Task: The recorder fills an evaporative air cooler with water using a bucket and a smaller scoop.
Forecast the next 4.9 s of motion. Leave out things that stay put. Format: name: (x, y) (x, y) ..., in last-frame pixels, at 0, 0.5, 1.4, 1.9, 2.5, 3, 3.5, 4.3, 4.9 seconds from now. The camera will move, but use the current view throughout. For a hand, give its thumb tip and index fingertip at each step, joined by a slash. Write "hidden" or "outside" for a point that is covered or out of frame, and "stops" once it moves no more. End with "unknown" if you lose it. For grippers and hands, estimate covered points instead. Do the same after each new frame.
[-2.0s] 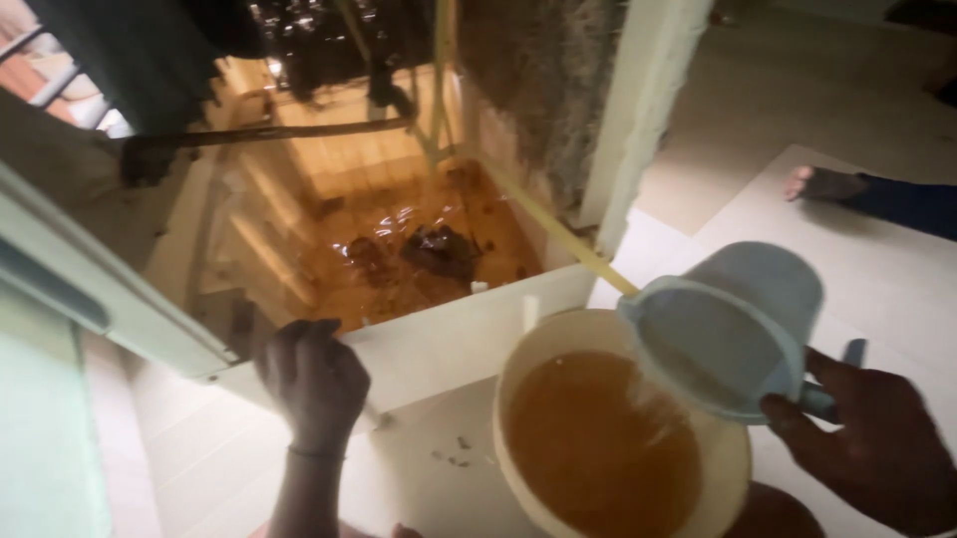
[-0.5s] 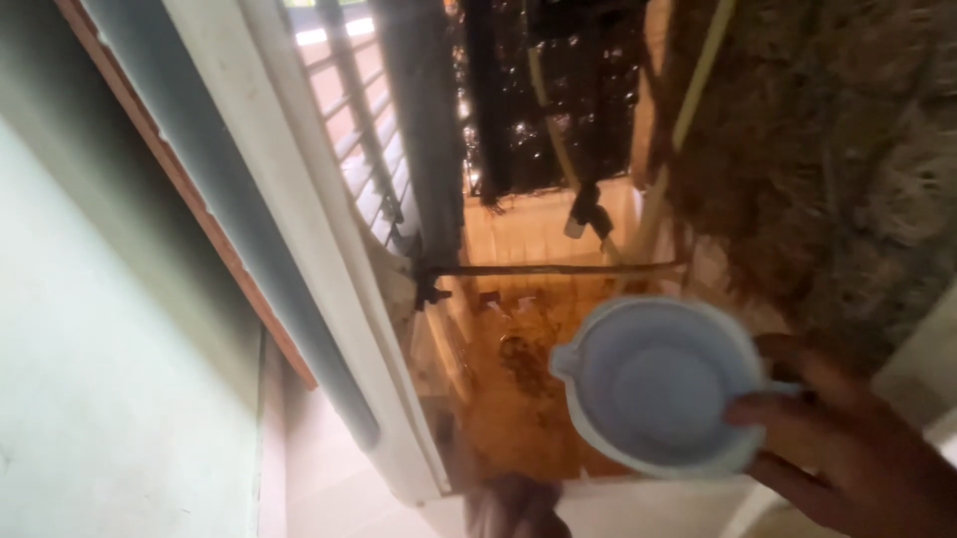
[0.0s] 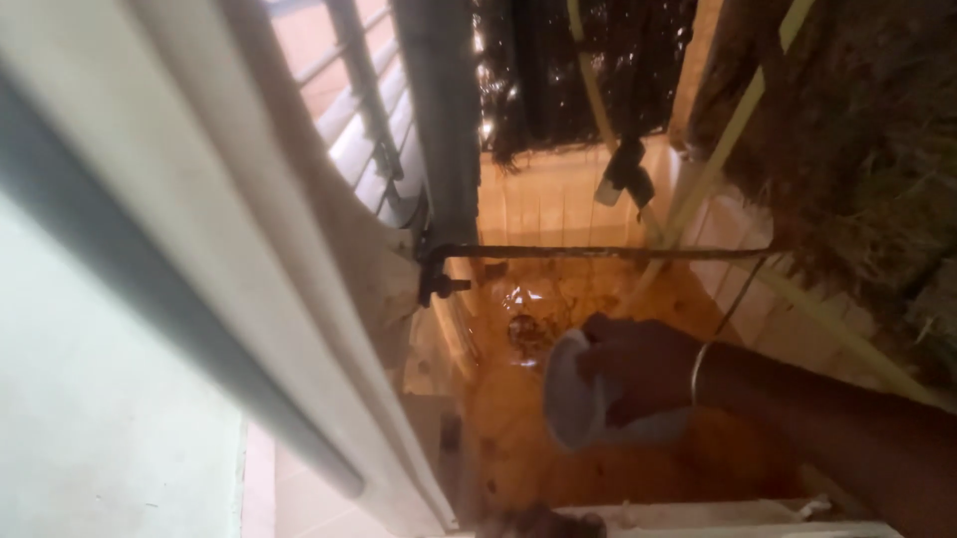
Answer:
light blue plastic mug: (606, 396) (580, 402) (569, 431) (600, 422) (698, 400) outside outside outside outside
right hand: (634, 412)/(612, 376) (636, 413)/(609, 381) (614, 448)/(588, 418) (645, 442)/(620, 400) (778, 386)/(785, 356) unknown

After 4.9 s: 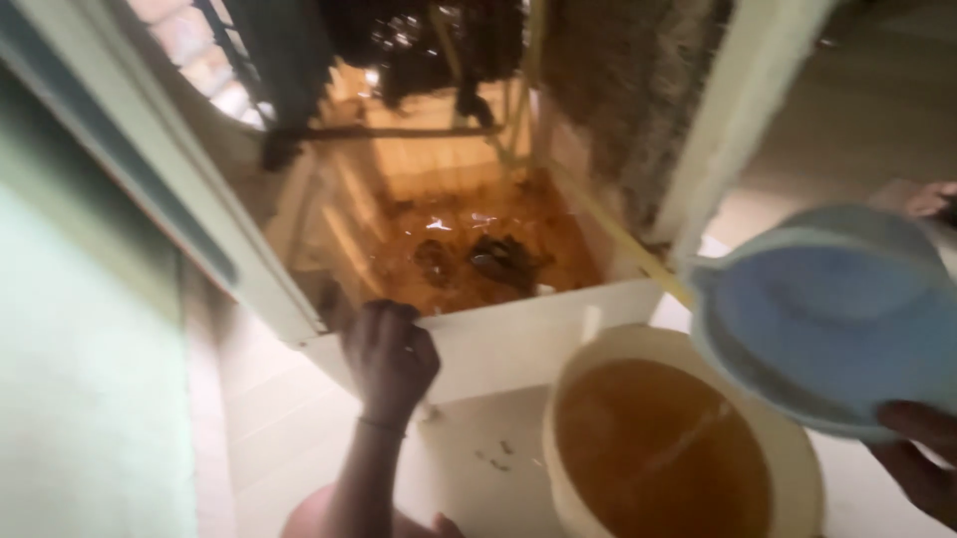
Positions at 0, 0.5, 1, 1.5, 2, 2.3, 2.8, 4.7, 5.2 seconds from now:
light blue plastic mug: (686, 300) (558, 256) (450, 277) (478, 315) (477, 318) (452, 309) (445, 279) hidden hidden
left hand: (405, 328)/(410, 315) (396, 350)/(397, 332) (409, 352)/(406, 336) (448, 394)/(443, 397) (449, 396)/(445, 394) (440, 374)/(435, 372) (434, 370)/(424, 371) (389, 333)/(396, 318) (388, 331)/(395, 318)

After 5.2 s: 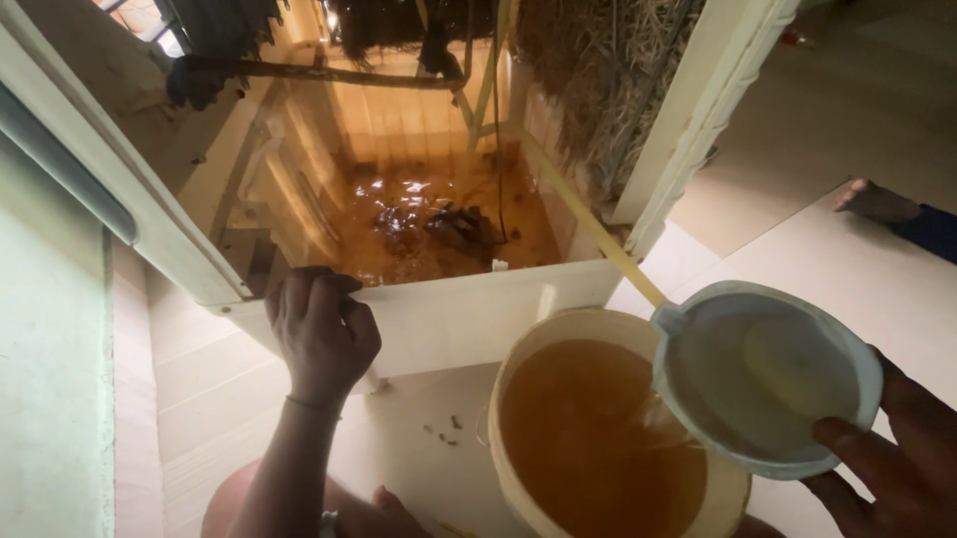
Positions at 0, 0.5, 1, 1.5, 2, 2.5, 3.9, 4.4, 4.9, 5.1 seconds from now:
light blue plastic mug: hidden (748, 362) (749, 337) (739, 324) (563, 217) (372, 239) (389, 246) (384, 254) (386, 270) (383, 268)
left hand: (343, 303)/(351, 288) (348, 300)/(358, 287) (351, 297)/(361, 284) (350, 294)/(358, 280) (313, 315)/(312, 298) (314, 313)/(309, 295) (330, 291)/(329, 280) (331, 287)/(330, 284) (322, 288)/(321, 283) (327, 288)/(319, 283)

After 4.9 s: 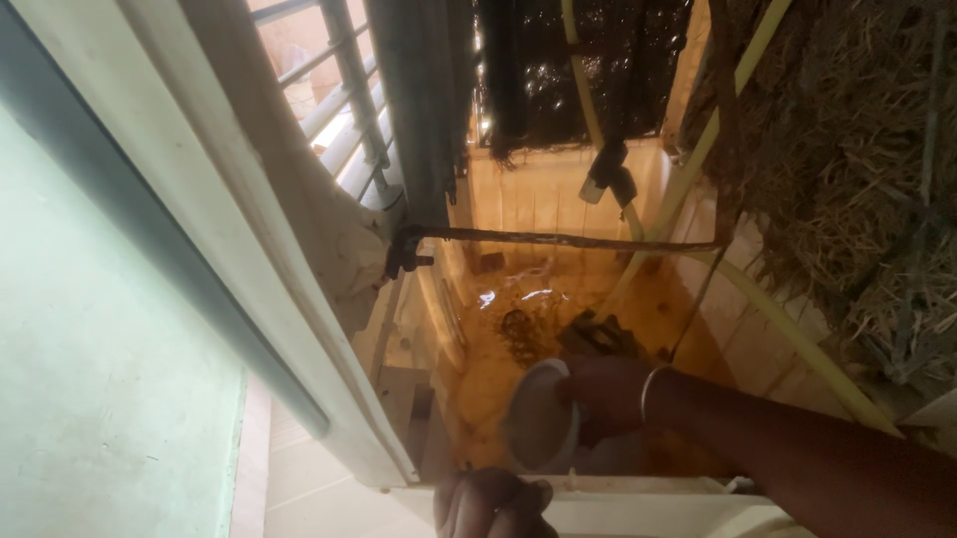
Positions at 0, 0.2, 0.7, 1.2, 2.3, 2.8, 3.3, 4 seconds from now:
light blue plastic mug: (565, 423) (566, 422) (605, 368) (729, 377) outside outside outside outside
left hand: (534, 497)/(535, 492) (543, 505)/(534, 495) (531, 516)/(532, 496) (545, 508)/(553, 492) (588, 486)/(602, 480) (583, 481)/(594, 475) (579, 475)/(591, 471) (572, 474)/(581, 466)
right hand: (577, 433)/(559, 402) (589, 441)/(576, 403) (647, 381)/(658, 354) (868, 420)/(884, 379) outside outside outside outside

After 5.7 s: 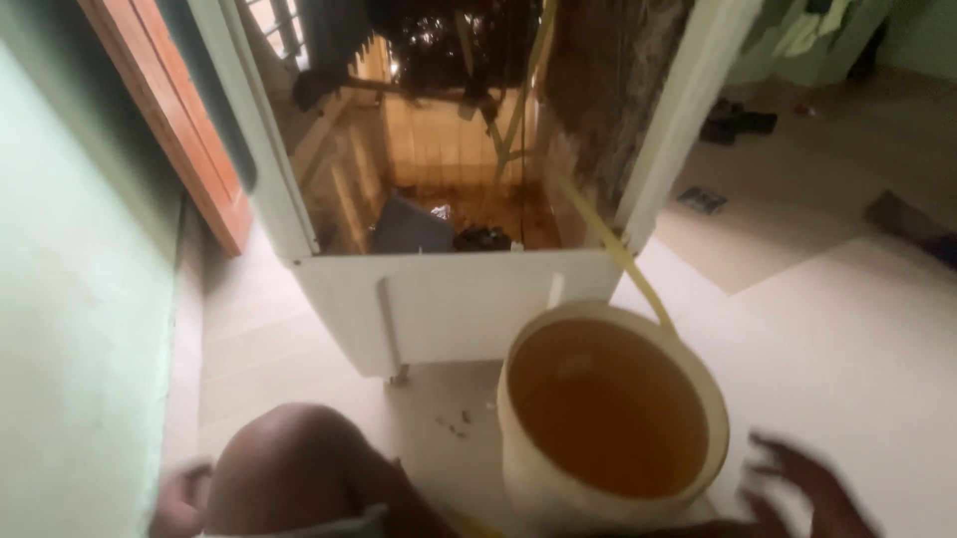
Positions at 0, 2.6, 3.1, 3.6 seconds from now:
cream plastic bucket: (610, 415) (495, 516) outside outside
left hand: (208, 474)/(204, 454) (428, 464)/(430, 463) (435, 459)/(438, 457) (405, 521)/(407, 506)

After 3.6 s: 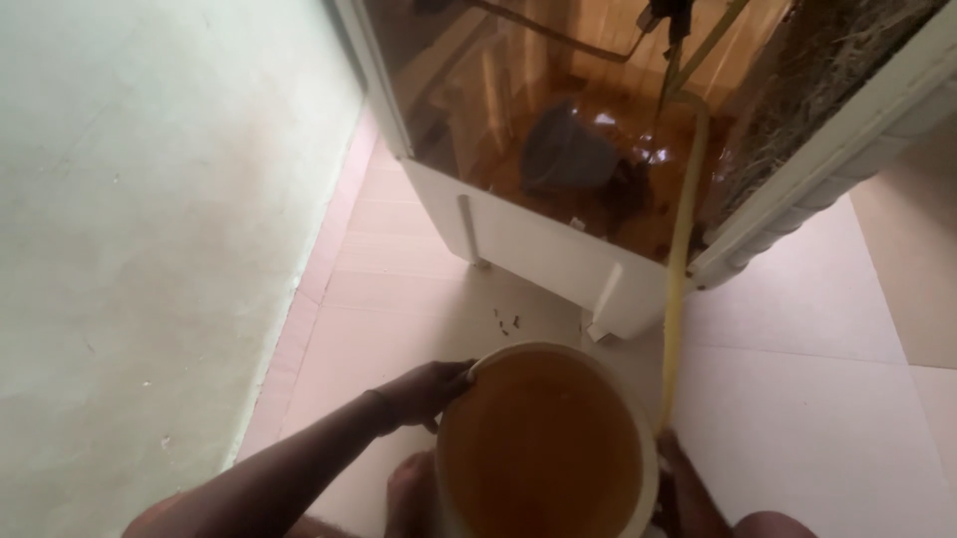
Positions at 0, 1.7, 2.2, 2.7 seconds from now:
cream plastic bucket: (546, 448) (573, 456) (579, 471) (606, 507)

